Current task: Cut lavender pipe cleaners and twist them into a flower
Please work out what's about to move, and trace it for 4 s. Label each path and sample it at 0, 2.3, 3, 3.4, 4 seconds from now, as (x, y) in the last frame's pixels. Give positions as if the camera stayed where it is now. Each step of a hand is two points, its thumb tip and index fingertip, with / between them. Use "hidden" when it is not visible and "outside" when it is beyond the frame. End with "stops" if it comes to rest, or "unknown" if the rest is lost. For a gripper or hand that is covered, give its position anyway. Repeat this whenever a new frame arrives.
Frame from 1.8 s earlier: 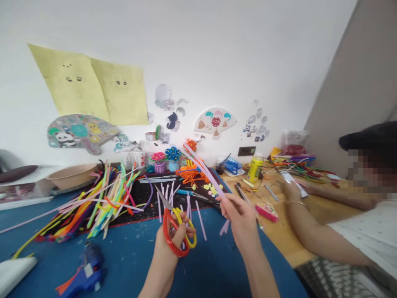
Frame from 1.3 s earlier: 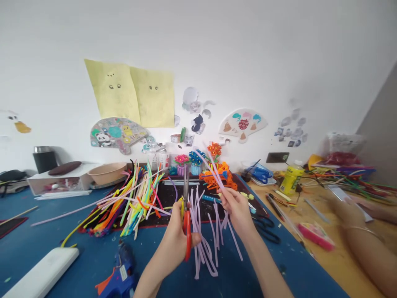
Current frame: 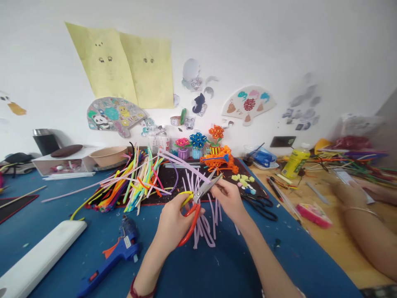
red and yellow handled scissors: (195, 201) (157, 193) (141, 195) (168, 194) (170, 194)
bunch of lavender pipe cleaners: (198, 173) (218, 208) stops
left hand: (201, 208)/(196, 204) (161, 194)/(158, 203) (154, 189)/(156, 196) (170, 197)/(167, 210) (170, 200)/(167, 208)

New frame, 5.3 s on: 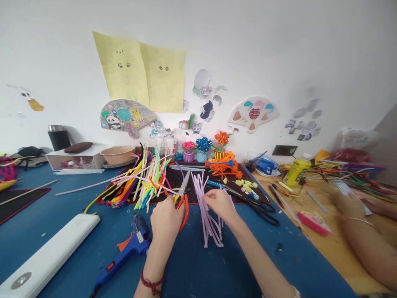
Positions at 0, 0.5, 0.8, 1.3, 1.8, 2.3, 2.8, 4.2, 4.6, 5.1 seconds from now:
red and yellow handled scissors: (182, 196) (181, 195) (179, 196) (179, 200) (177, 201) (172, 211) (173, 216) stops
bunch of lavender pipe cleaners: (208, 217) (208, 217) (222, 190) (213, 193) (213, 192) (234, 190) (215, 190) (231, 190) (222, 192) (203, 196)
left hand: (181, 202)/(175, 208) (181, 200)/(175, 207) (180, 200)/(172, 208) (176, 207)/(168, 214) (175, 207)/(169, 213) (167, 217)/(163, 218) (206, 175)/(206, 182) (207, 190)/(205, 199) (216, 192)/(209, 196) (203, 182)/(198, 199)
right hand: (205, 197)/(204, 203) (207, 193)/(208, 195) (226, 172)/(225, 175) (206, 196)/(210, 195) (212, 192)/(212, 197) (229, 172)/(226, 177) (211, 185)/(208, 197) (221, 178)/(216, 181) (216, 182)/(214, 192) (199, 206)/(206, 220)

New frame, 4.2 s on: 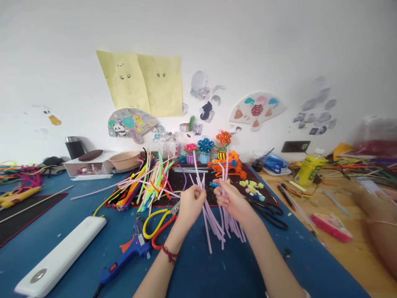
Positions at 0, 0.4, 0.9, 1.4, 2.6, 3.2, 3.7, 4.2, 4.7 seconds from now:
bunch of lavender pipe cleaners: (223, 192) (216, 194) (197, 199) (193, 200) (196, 199) stops
left hand: (205, 192)/(203, 201) (212, 194)/(207, 198) (199, 184)/(194, 201) (188, 178)/(191, 194) (188, 181)/(188, 186) (193, 185)/(192, 191) (177, 178)/(180, 183) (181, 180)/(180, 188) (187, 181)/(187, 190)
right hand: (218, 180)/(214, 183) (211, 184)/(211, 195) (194, 209)/(202, 222) (197, 203)/(200, 219) (200, 203)/(204, 218) (204, 203)/(210, 219) (202, 207)/(208, 227) (202, 206)/(206, 225) (202, 203)/(205, 221)

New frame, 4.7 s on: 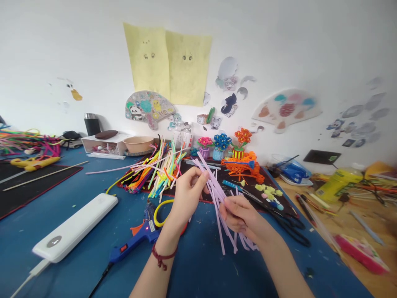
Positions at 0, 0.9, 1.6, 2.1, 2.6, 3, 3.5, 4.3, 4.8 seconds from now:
bunch of lavender pipe cleaners: (218, 195) (217, 197) (217, 196) (219, 195) (224, 192) (225, 192) (231, 189) (235, 190) (235, 191)
left hand: (210, 174)/(207, 182) (211, 174)/(208, 172) (205, 165)/(197, 168) (205, 164)/(199, 167) (219, 172)/(217, 183) (218, 164)/(219, 170) (223, 150)/(227, 167) (229, 154)/(240, 165) (227, 153)/(231, 170)
right hand: (223, 199)/(225, 220) (223, 206)/(226, 227) (226, 205)/(235, 223) (226, 203)/(233, 221) (226, 197)/(230, 216) (230, 200)/(236, 220) (234, 201)/(242, 219) (238, 201)/(238, 223) (239, 199)/(240, 219)

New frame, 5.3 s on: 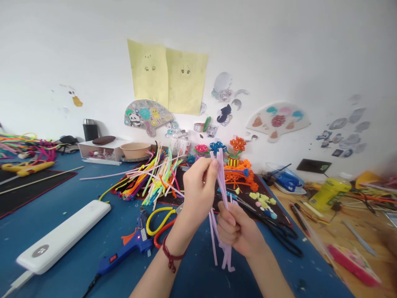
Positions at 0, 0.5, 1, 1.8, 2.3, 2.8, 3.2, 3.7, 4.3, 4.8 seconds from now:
bunch of lavender pipe cleaners: (225, 199) (224, 198) (223, 198) (223, 202) (217, 199) (214, 199) (212, 199) stops
left hand: (216, 163)/(217, 178) (217, 166)/(219, 173) (218, 166)/(216, 175) (215, 168)/(217, 175) (207, 168)/(209, 173) (203, 167)/(206, 174) (202, 167)/(205, 173) (202, 167)/(205, 175) (202, 168)/(204, 175) (211, 170)/(211, 180)
right hand: (227, 205)/(233, 224) (225, 203)/(231, 221) (225, 205)/(231, 223) (223, 201)/(226, 219) (221, 199)/(215, 217) (217, 204)/(214, 223) (216, 205)/(216, 226) (216, 205)/(213, 227) (214, 206)/(218, 229) (213, 206)/(219, 227)

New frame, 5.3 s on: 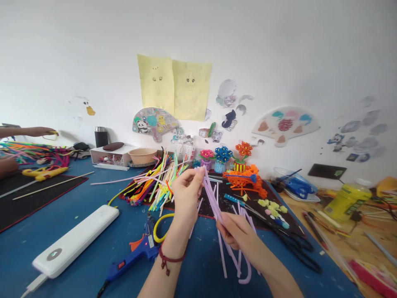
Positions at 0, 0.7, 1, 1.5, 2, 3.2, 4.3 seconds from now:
bunch of lavender pipe cleaners: (216, 208) (217, 209) (219, 202) (223, 188) (218, 194) (223, 191) (235, 189)
short lavender pipe cleaner: (198, 208) (198, 208) (198, 208) (198, 208) (198, 208) (198, 208) (205, 201)
left hand: (205, 169)/(204, 177) (218, 181)/(214, 189) (216, 173)/(208, 185) (227, 168)/(219, 179) (210, 172)/(206, 180) (209, 173)/(207, 172) (201, 214)/(204, 213)
right hand: (220, 214)/(226, 237) (220, 211)/(224, 234) (223, 208)/(220, 223) (224, 184)/(217, 195) (223, 200)/(226, 217) (233, 201)/(232, 214) (241, 196)/(237, 206)

